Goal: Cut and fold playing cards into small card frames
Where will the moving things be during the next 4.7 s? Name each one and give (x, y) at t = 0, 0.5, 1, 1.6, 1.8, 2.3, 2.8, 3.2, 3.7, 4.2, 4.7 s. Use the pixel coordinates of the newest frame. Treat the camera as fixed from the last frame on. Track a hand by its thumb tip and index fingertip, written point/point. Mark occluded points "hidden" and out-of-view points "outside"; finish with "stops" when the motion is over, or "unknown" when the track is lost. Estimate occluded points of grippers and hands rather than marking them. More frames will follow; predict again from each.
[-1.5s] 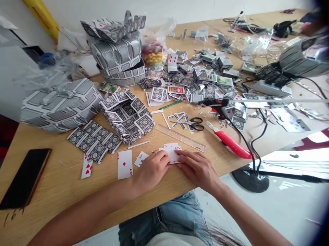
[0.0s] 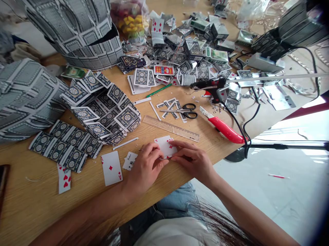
left hand: (163, 158)/(163, 159) (162, 156)/(163, 160) (163, 155)/(165, 156) (163, 157)/(163, 157) (163, 157)/(162, 158) (157, 163)/(163, 160) (157, 179)/(167, 168) (158, 178)/(166, 167) (158, 178)/(168, 167) (158, 179)/(168, 168) (160, 180)/(168, 168)
right hand: (173, 157)/(173, 159) (171, 155)/(173, 159) (173, 158)/(166, 148) (173, 159)/(169, 148) (173, 159)/(168, 148) (173, 162)/(169, 152) (174, 164)/(169, 154) (175, 165)/(169, 155) (174, 164)/(169, 153) (175, 164)/(169, 154) (177, 165)/(169, 155)

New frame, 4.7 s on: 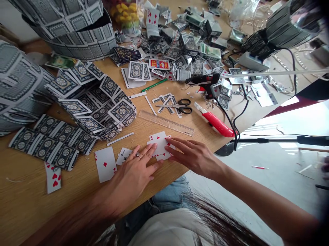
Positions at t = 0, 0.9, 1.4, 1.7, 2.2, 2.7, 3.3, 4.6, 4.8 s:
crossed two and three of diamonds cards: (160, 146) (161, 145) (161, 143) (160, 142) (160, 142) (160, 141) (159, 141) (164, 130) (157, 129)
left hand: (156, 174)/(164, 162) (158, 159)/(161, 155) (159, 155)/(160, 156) (159, 153)/(158, 155) (158, 151)/(156, 156) (156, 151)/(157, 153) (151, 155)/(165, 150) (159, 130)/(155, 130) (150, 124)/(147, 124)
right hand: (173, 159)/(165, 149) (169, 159)/(166, 151) (173, 153)/(169, 154) (171, 151)/(169, 153) (171, 149)/(170, 152) (170, 148)/(170, 149) (167, 145)/(164, 136) (157, 142)/(160, 129) (158, 135)/(160, 131)

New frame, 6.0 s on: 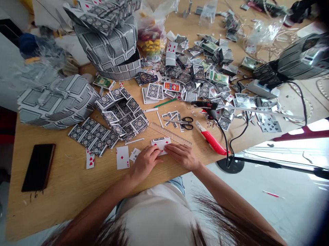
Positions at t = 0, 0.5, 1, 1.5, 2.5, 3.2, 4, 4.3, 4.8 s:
crossed two and three of diamonds cards: (161, 146) (161, 146) (160, 144) (161, 143) (158, 142) (158, 144) (162, 152) (163, 155) (162, 147)
left hand: (161, 156)/(163, 152) (158, 156)/(160, 155) (158, 150)/(156, 152) (155, 146)/(151, 149) (153, 145)/(151, 139) (157, 144)/(158, 143) (160, 154)/(159, 152) (160, 155)/(162, 154) (161, 148)/(160, 146)
right hand: (172, 155)/(164, 151) (169, 155)/(165, 153) (167, 148)/(165, 151) (167, 146)/(170, 142) (160, 139)/(162, 136) (161, 141)/(162, 146) (170, 151)/(167, 151) (170, 150)/(167, 149) (170, 142)/(169, 151)

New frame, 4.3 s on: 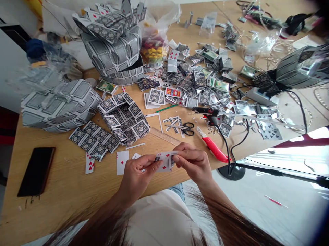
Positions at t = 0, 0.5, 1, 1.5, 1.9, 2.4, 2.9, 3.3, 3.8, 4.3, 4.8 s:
crossed two and three of diamonds cards: (165, 162) (164, 153) (163, 153) (164, 150) (162, 148) (162, 153) stops
left hand: (162, 162)/(163, 160) (162, 154)/(162, 152) (165, 152)/(163, 148) (165, 150)/(165, 148) (164, 148)/(162, 147) (164, 154)/(162, 153) (155, 160)/(160, 159) (158, 162)/(160, 161) stops
right hand: (172, 157)/(169, 156) (171, 148)/(171, 158) (171, 139)/(167, 144) (168, 135)/(166, 143) (169, 137)/(164, 138) (163, 150)/(167, 149) (164, 147)/(165, 146) (169, 155)/(167, 153) (169, 164)/(168, 159) (175, 166)/(171, 162) (172, 164)/(169, 160)

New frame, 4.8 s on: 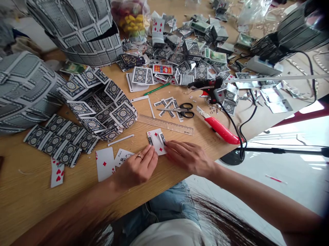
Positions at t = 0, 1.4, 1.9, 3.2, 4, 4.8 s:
crossed two and three of diamonds cards: (157, 141) (156, 139) (156, 140) (163, 148) (156, 152) (157, 149)
left hand: (153, 159)/(157, 153) (155, 148)/(152, 151) (152, 147)/(148, 147) (153, 144)/(157, 146) (153, 165)/(160, 159) (154, 159)/(156, 161)
right hand: (170, 156)/(166, 151) (165, 146)/(165, 150) (165, 146)/(170, 143) (156, 161)/(166, 143) (172, 160)/(160, 155) (169, 164)/(162, 159)

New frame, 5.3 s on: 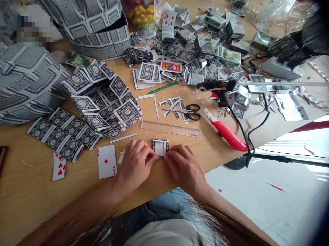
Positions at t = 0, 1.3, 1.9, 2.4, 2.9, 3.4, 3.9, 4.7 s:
crossed two and three of diamonds cards: (160, 148) (163, 156) (158, 192) (77, 180) (71, 180) stops
ace of diamonds card: (107, 161) (107, 161) (107, 161) (107, 161) (108, 161) (101, 167) (140, 157) (168, 147)
four of diamonds card: (150, 72) (150, 72) (150, 72) (150, 72) (148, 75) (147, 78) (176, 124) (171, 148)
left hand: (156, 155)/(152, 157) (157, 165)/(152, 150) (154, 201)/(155, 191) (62, 191)/(70, 177) (106, 187)/(101, 171) (89, 195)/(95, 180) (133, 184)/(143, 175) (168, 171)/(173, 160)
right hand: (167, 157)/(165, 158) (164, 164)/(164, 151) (153, 191)/(157, 193) (101, 166)/(101, 162) (141, 88)/(143, 82) (145, 84)/(147, 89) (184, 130)/(191, 118) (180, 154)/(179, 143)

